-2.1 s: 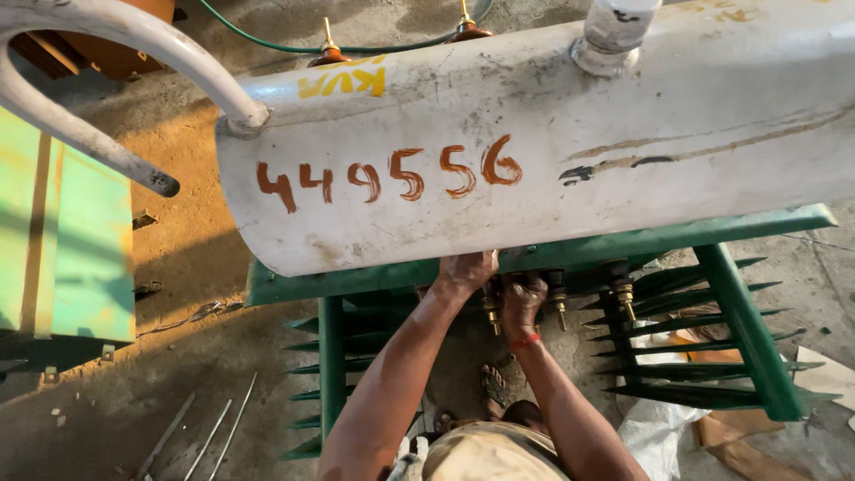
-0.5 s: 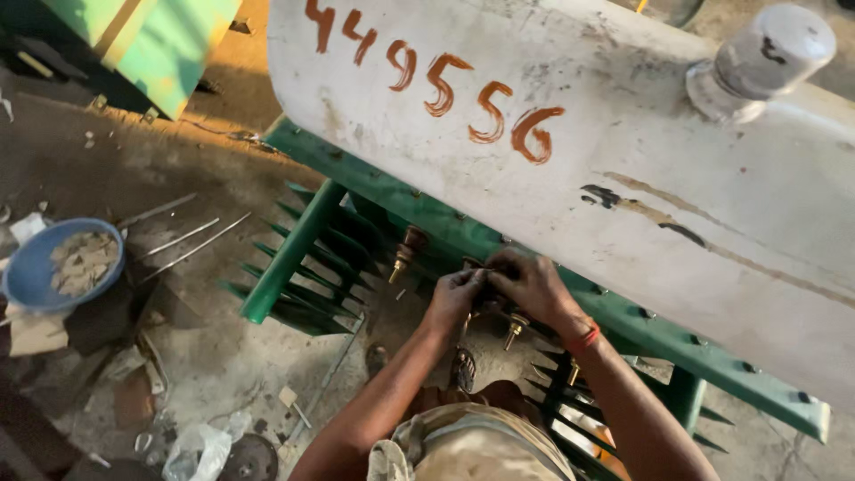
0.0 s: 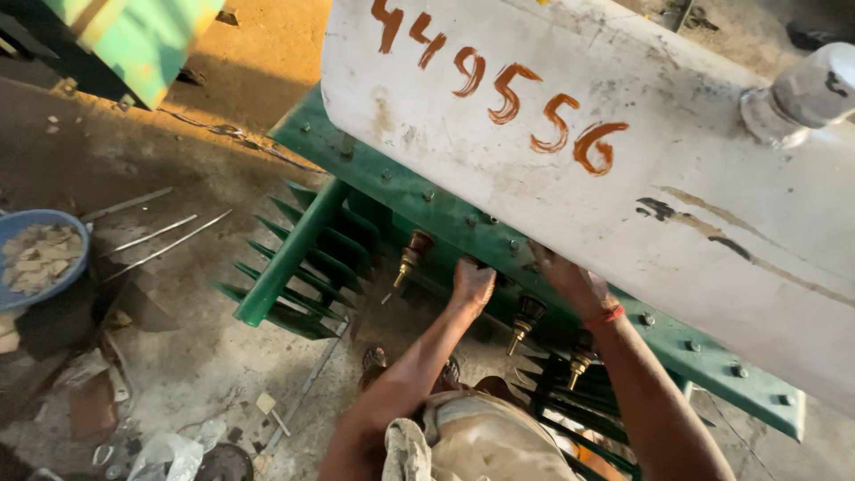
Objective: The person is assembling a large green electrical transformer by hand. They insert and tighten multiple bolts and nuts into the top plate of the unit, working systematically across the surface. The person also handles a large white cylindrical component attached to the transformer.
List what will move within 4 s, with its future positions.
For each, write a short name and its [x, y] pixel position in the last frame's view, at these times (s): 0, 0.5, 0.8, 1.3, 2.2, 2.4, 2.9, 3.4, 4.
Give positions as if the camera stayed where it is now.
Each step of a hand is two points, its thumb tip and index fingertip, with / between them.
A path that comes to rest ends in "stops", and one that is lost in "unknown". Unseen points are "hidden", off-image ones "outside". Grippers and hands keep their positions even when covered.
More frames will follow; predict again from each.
left hand: [493, 263]/[495, 255] [499, 263]/[497, 261] [495, 268]/[498, 251] [486, 270]/[491, 254] [495, 277]/[493, 272] stops
right hand: [529, 240]/[539, 217] [503, 245]/[509, 232] [499, 245]/[511, 237] [500, 249]/[514, 241] [509, 256]/[515, 244] [509, 264]/[506, 256] [507, 262]/[518, 252] [511, 261]/[527, 254] [517, 263]/[515, 238]

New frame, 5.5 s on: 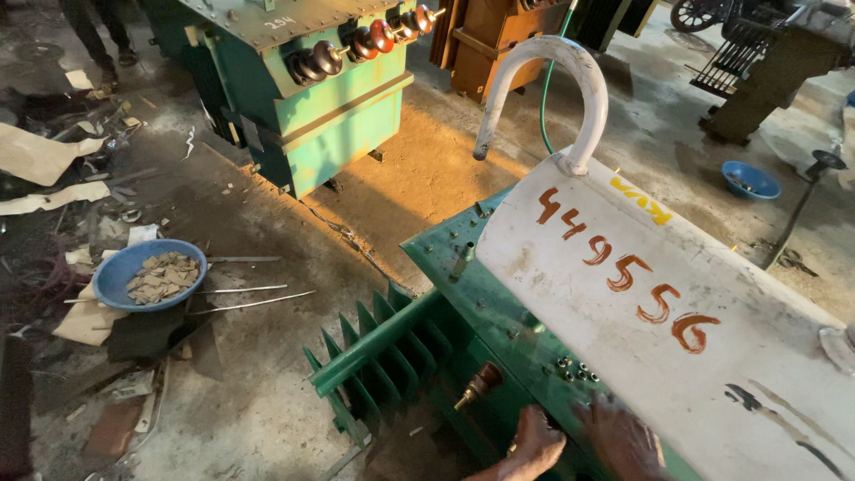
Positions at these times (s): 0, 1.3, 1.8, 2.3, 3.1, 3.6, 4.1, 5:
left hand: [556, 428]/[553, 422] [556, 424]/[553, 419] [557, 421]/[554, 415] [547, 406]/[547, 401] [546, 403]/[550, 392] [543, 406]/[547, 400] [542, 412]/[545, 404] [539, 410]/[549, 395]
right hand: [584, 420]/[577, 392] [580, 402]/[590, 391] [578, 393]/[585, 383] [578, 382]/[585, 366] [573, 390]/[578, 372] [578, 385]/[585, 367] [585, 394]/[588, 372] [598, 372]/[610, 354]

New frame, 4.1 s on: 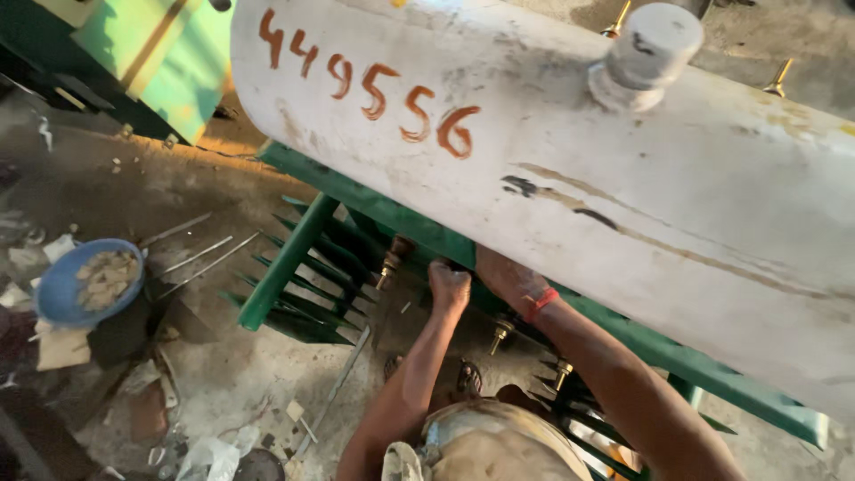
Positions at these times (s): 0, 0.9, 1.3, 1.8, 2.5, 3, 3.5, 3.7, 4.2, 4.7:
left hand: [465, 272]/[466, 264] [461, 271]/[468, 254] [469, 285]/[470, 275] [503, 296]/[495, 298] [516, 286]/[516, 268] [521, 301]/[524, 289] [522, 289]/[525, 278] [522, 297]/[524, 282] [525, 293]/[524, 279] [526, 284]/[523, 273]
right hand: [477, 246]/[477, 223] [493, 218]/[503, 195] [507, 264]/[510, 246] [524, 263]/[541, 241] [528, 277]/[524, 262] [523, 273]/[544, 269] [528, 274]/[539, 270] [528, 282]/[532, 276] [532, 282]/[536, 276] [527, 271]/[550, 280]

